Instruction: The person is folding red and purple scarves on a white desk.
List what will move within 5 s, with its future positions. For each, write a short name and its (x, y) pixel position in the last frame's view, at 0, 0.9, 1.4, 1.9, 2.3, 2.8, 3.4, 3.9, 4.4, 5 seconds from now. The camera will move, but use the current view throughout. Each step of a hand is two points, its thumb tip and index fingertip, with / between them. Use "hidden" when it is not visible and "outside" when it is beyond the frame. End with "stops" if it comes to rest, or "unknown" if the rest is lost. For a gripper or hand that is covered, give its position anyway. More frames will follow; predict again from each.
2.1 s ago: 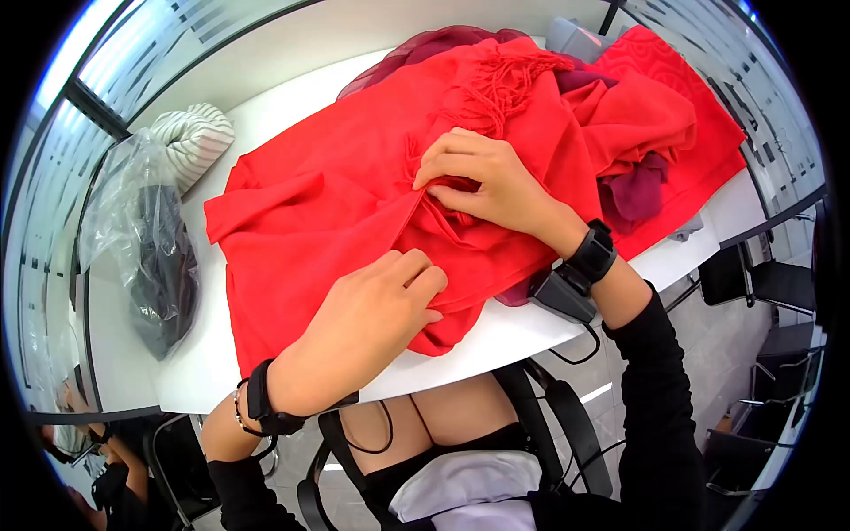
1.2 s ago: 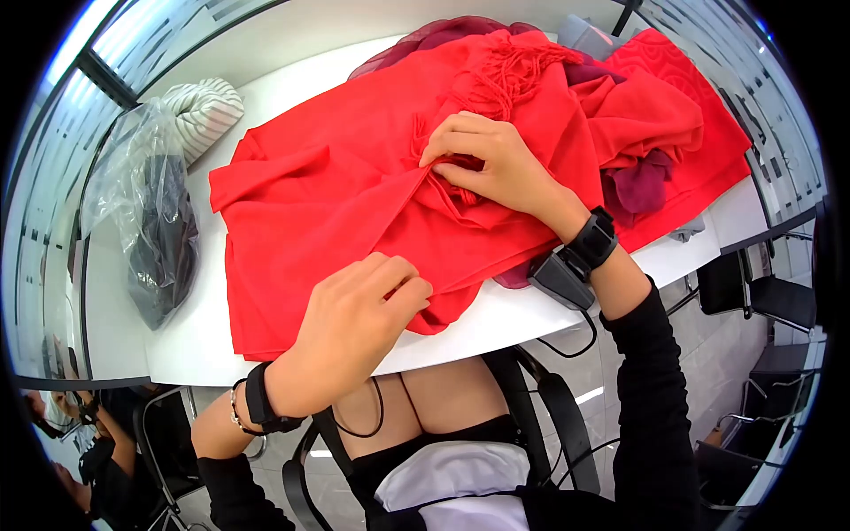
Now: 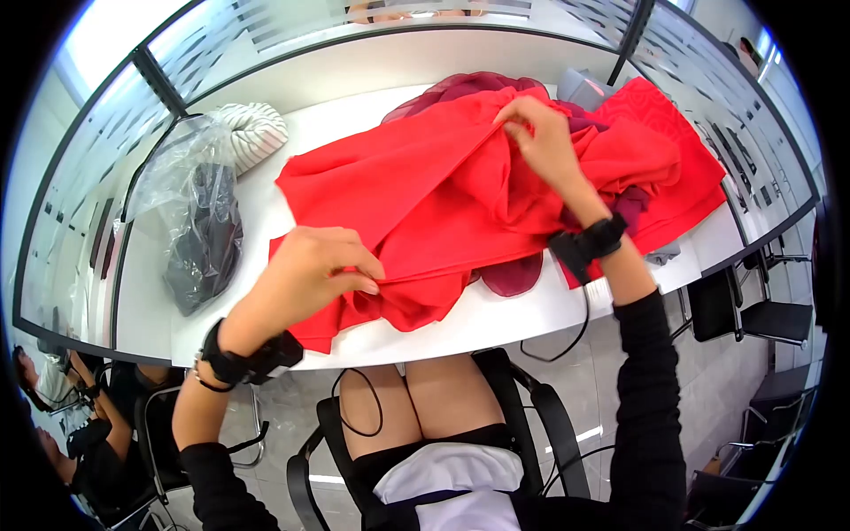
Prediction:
red fringed scarf: (425, 192) (408, 59) (331, 14) (320, 37) (353, 210) (390, 179) (397, 213) (398, 220) (393, 232) (390, 221)
left hand: (369, 289)/(374, 274) (197, 154)/(192, 144) unknown

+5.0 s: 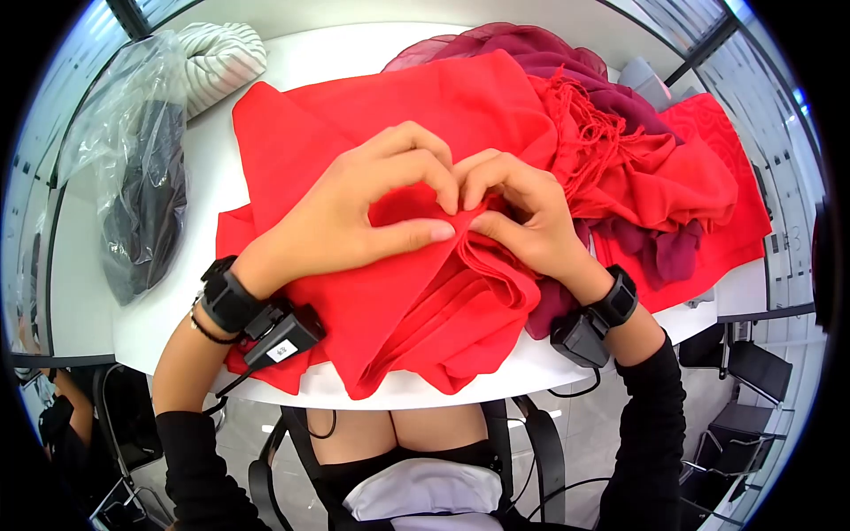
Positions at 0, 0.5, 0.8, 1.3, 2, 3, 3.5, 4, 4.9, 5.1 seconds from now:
red fringed scarf: (405, 219) (398, 207) (397, 201) (401, 185) (460, 154) outside hidden hidden (431, 303) (409, 203)
left hand: (441, 232)/(443, 207) (424, 378)/(429, 316) (403, 388)/(375, 328) (381, 403)/(354, 378) (291, 272)/(302, 230) unknown
right hand: (466, 220)/(469, 204) (469, 215)/(473, 194) (472, 213)/(475, 193) (497, 170)/(506, 154) (584, 85)/(592, 72) unknown

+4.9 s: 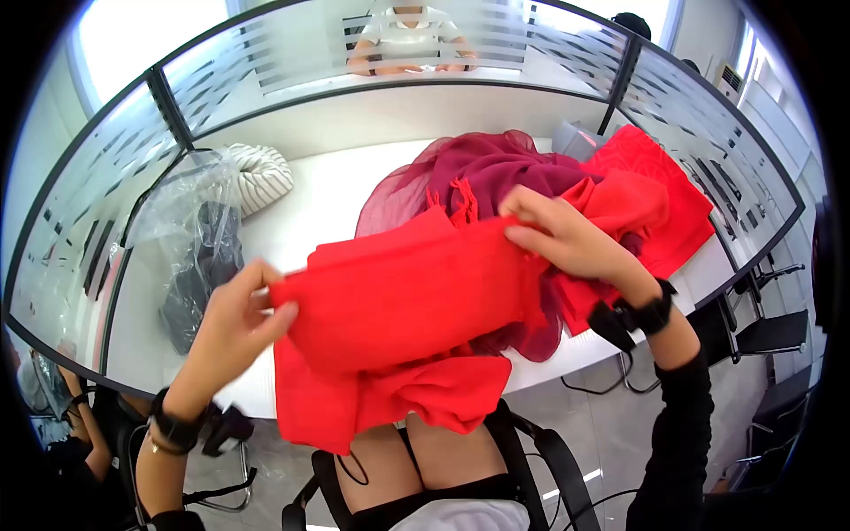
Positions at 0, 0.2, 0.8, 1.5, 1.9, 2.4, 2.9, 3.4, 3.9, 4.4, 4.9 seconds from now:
red fringed scarf: (412, 292) (403, 266) (401, 267) (381, 261) (377, 247) (373, 250) (377, 271) (410, 259) (406, 264) (370, 267) (386, 244)
red fringed scarf: (425, 388) (425, 388) (425, 388) (425, 388) (441, 328) (455, 290) (459, 272) stops
left hand: (294, 312)/(283, 298) (307, 240)/(304, 223) (317, 245)/(317, 237) (309, 250)/(309, 228) (321, 260)/(322, 239) (319, 267)/(324, 253) (324, 236)/(330, 233) (390, 234)/(372, 248) (367, 259)/(362, 265) (326, 246)/(335, 255) (355, 228)/(366, 230)
right hand: (511, 236)/(512, 224) (455, 196)/(457, 189) (443, 207)/(445, 199) (398, 303)/(390, 268) (425, 255)/(407, 236) (432, 230)/(421, 206) (348, 161)/(340, 168) (433, 215)/(441, 247) (444, 216)/(452, 251) (430, 247)/(438, 268) (428, 223)/(414, 215)

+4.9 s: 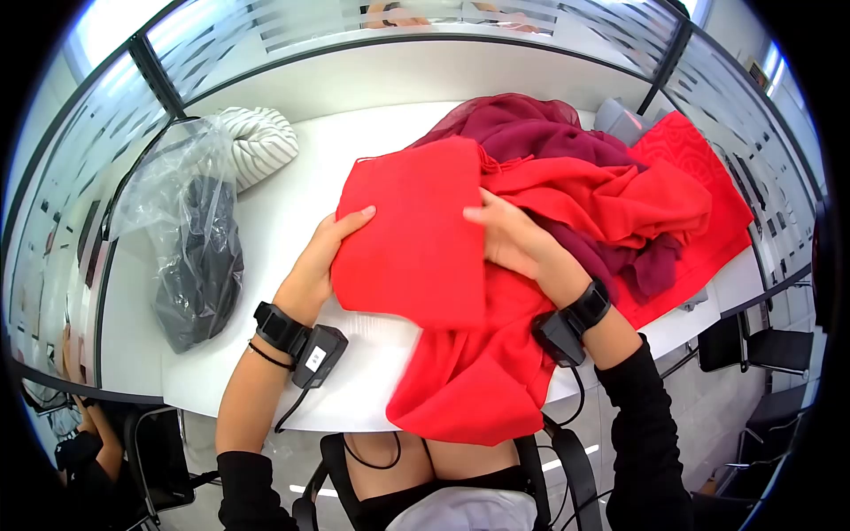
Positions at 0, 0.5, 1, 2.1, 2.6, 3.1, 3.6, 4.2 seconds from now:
red fringed scarf: (412, 232) (419, 236) (416, 258) (418, 241) (422, 239) (423, 243) (408, 314) hidden
left hand: (374, 211)/(386, 211) (374, 236)/(379, 219) (350, 231)/(351, 239) (336, 234)/(332, 243) (340, 191)/(348, 214) (373, 225)/(362, 194) (388, 281)/(391, 262) unknown
right hand: (467, 210)/(448, 197) (464, 217)/(456, 208) (501, 227)/(474, 235) (508, 216)/(492, 218) (489, 190)/(468, 194) (462, 231)/(459, 166) (459, 240)/(442, 232) (455, 236)/(445, 248)

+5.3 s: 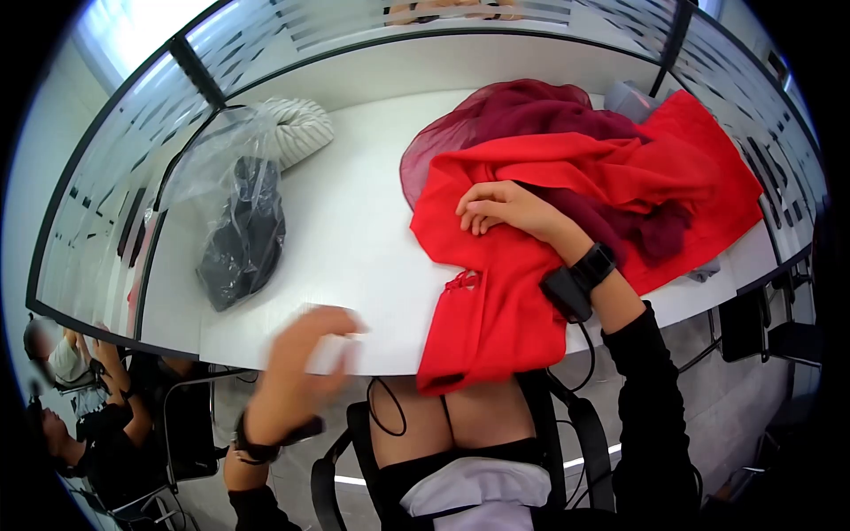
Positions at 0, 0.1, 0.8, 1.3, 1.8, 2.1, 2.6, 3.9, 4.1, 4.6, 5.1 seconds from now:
red fringed scarf: (498, 239) (498, 239) (496, 256) (454, 205) outside outside (467, 46) (481, 235) (485, 235) (502, 240) (495, 233)
left hand: (339, 341)/(340, 333) (440, 350)/(438, 329) (437, 242)/(444, 247) (346, 198)/(325, 187) unknown
right hand: (470, 206)/(463, 214) (470, 209)/(463, 217) (476, 255)/(472, 250) (538, 163)/(547, 148) unknown

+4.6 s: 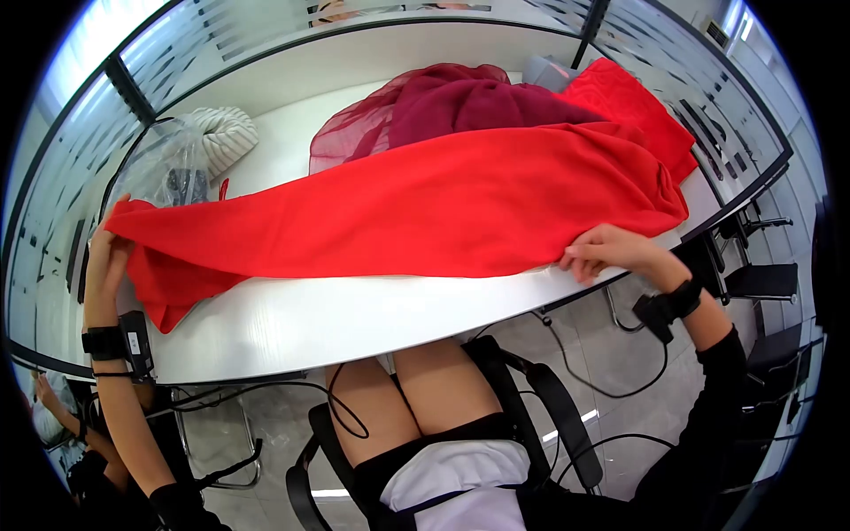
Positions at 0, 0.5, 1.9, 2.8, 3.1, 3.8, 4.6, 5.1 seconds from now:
red fringed scarf: (418, 210) (418, 210) (401, 219) (400, 137) (407, 245) (409, 220) (448, 78) (459, 139)
left hand: (118, 218)/(129, 196) (105, 212)/(120, 190) (76, 233)/(79, 206) (32, 197)/(32, 182) (55, 208)/(53, 190) (27, 236)/(24, 222) unknown
right hand: (572, 243)/(570, 262) (531, 241)/(511, 269) (622, 167)/(607, 159) (670, 149)/(653, 139) (640, 227)/(619, 222) (695, 172)/(696, 166) unknown

